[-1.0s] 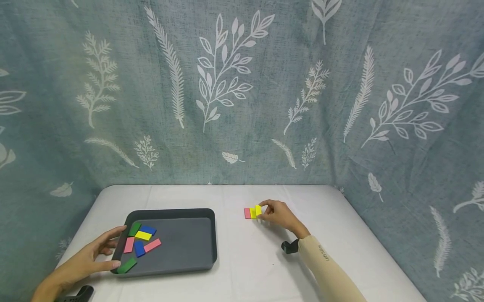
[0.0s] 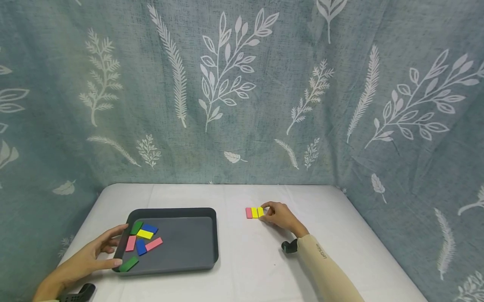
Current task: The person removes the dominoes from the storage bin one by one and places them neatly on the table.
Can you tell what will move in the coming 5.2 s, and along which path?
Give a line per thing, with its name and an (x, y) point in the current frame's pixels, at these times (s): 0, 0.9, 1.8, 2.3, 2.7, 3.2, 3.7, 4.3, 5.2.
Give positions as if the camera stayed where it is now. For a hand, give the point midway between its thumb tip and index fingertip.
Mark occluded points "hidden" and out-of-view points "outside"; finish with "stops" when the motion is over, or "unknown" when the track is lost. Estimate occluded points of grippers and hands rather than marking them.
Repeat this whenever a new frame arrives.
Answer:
right hand: (265, 210) (265, 208) (240, 203) (221, 205) (208, 208) (193, 211) (180, 218) (170, 225) (166, 232)

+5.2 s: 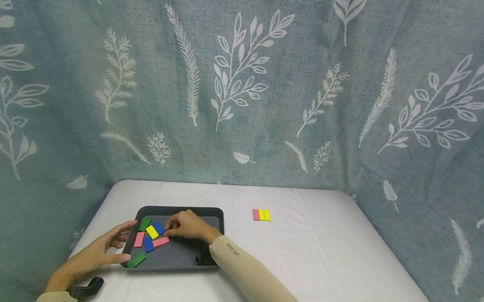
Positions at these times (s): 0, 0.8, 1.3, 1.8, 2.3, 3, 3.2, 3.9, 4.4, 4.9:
blue domino: (159, 227) (159, 229) (162, 229) (166, 227) (178, 220) (189, 218) (192, 217) (211, 209) (226, 207) (243, 207)
right hand: (174, 230) (170, 226) (172, 227) (176, 224) (186, 218) (197, 217) (200, 216) (219, 209) (233, 206) (248, 207)

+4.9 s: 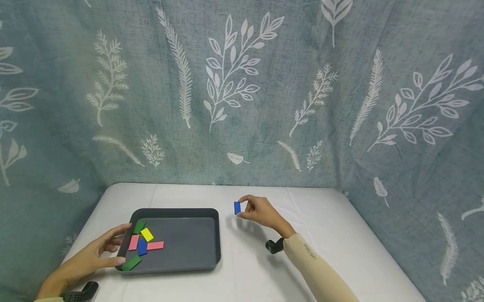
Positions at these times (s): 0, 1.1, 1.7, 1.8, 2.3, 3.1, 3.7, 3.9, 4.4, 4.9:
blue domino: (237, 207) (263, 212) stops
right hand: (243, 207) (269, 211) (274, 212) (274, 212) (273, 212) (272, 212) (263, 206) (257, 205) (238, 205) (220, 208)

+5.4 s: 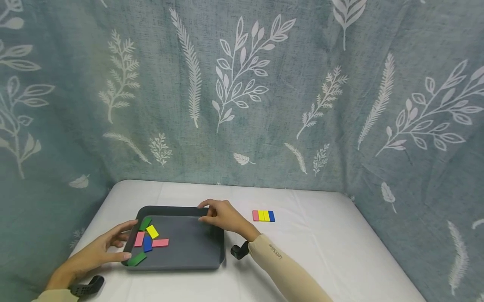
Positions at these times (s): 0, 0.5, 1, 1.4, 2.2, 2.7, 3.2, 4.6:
yellow domino: (152, 232) (152, 232) (152, 232) (152, 232) (152, 231) (152, 232) (154, 232) (178, 217)
right hand: (206, 213) (187, 218) (174, 224) (168, 226) (164, 228) (163, 228) (164, 229) (187, 215)

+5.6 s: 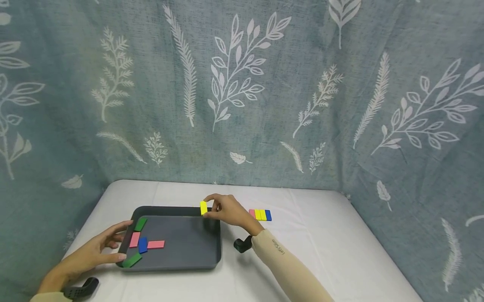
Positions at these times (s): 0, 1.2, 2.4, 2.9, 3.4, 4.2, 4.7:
yellow domino: (203, 208) (239, 209) (269, 212) (274, 213) stops
right hand: (211, 207) (245, 207) (273, 209) (278, 210) stops

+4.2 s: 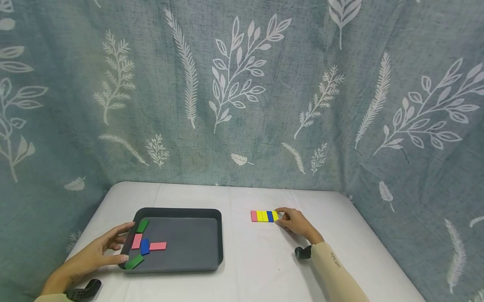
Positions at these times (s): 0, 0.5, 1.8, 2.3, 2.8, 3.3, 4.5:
right hand: (279, 214) (280, 211) (234, 205) (216, 209) (199, 215) (186, 221) (172, 240)

